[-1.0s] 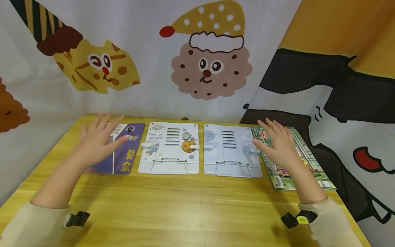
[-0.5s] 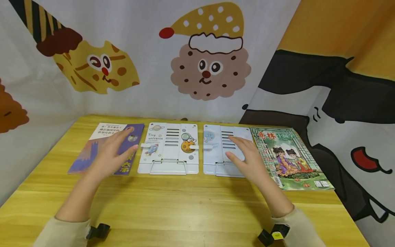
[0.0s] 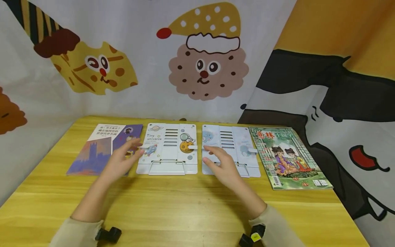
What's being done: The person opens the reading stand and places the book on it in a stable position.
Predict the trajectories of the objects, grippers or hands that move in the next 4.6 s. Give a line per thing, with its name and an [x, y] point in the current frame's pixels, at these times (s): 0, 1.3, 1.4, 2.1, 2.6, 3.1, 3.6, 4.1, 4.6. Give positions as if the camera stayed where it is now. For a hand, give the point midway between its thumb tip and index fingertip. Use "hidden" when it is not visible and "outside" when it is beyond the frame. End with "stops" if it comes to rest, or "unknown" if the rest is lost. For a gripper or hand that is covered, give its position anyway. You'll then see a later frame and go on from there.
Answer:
left hand: [143, 145] [153, 166] [153, 166] [153, 166] [147, 146] [147, 133] [148, 134] [149, 135] [147, 131]
right hand: [204, 153] [182, 166] [182, 166] [182, 166] [190, 147] [197, 134] [195, 136] [195, 138] [196, 135]

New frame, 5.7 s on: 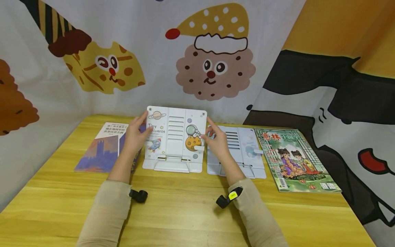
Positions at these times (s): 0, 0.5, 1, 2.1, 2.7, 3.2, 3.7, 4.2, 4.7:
white reading stand with space cartoons: [175, 139] [174, 138] [172, 140] [170, 151] [164, 153] stops
left hand: [150, 119] [151, 114] [152, 111] [168, 117] [166, 118] [162, 117] [159, 117] [163, 116] [169, 119]
right hand: [205, 126] [205, 128] [202, 138] [173, 157] [171, 156] [181, 161] [183, 164] [184, 163] [185, 162]

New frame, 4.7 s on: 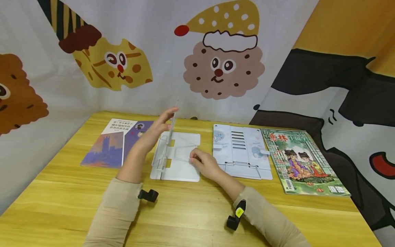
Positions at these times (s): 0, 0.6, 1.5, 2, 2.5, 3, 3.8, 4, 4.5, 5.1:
white reading stand with space cartoons: [169, 150] [178, 150] [178, 146] [179, 146] [178, 147] [178, 147] [180, 144] [181, 143] [182, 136] [182, 134]
left hand: [176, 116] [192, 123] [190, 106] [198, 105] [195, 106] [182, 106] [166, 111] [164, 110] [162, 107] [161, 105]
right hand: [191, 160] [191, 160] [193, 153] [183, 153] [186, 150] [197, 147] [210, 129] [210, 124] [209, 115] [211, 111]

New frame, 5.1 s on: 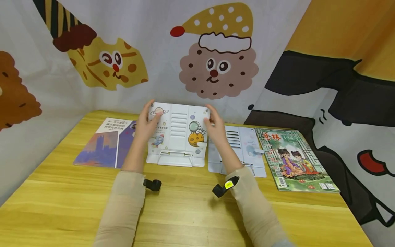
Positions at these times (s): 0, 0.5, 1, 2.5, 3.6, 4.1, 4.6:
left hand: [157, 105] [139, 106] [113, 118] [92, 139] unknown
right hand: [207, 111] [201, 119] [172, 136] [132, 157] [132, 163] stops

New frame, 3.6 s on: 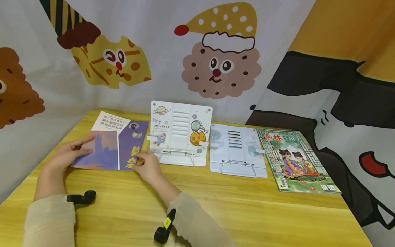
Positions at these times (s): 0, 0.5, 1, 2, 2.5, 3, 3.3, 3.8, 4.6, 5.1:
purple and white art book: [112, 141] [109, 141] [107, 139] [107, 116] [129, 98] [166, 93] [177, 95] [181, 104] [180, 123] [178, 127]
right hand: [134, 161] [133, 162] [131, 162] [139, 136] [166, 117] [195, 111] [203, 111] [206, 115] [204, 123] [201, 125]

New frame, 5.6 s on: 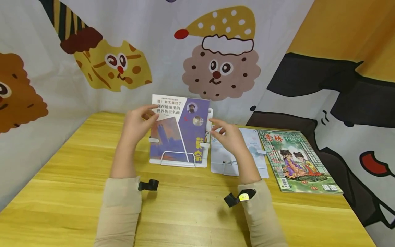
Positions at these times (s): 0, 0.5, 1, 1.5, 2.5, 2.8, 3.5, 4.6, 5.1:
left hand: [159, 111] [195, 122] [219, 145] [225, 160] [227, 167] [227, 166] [228, 159] [225, 143] [225, 145]
right hand: [211, 125] [226, 139] [246, 152] [259, 167] [256, 169] [256, 168] [261, 164] [261, 148] [260, 148]

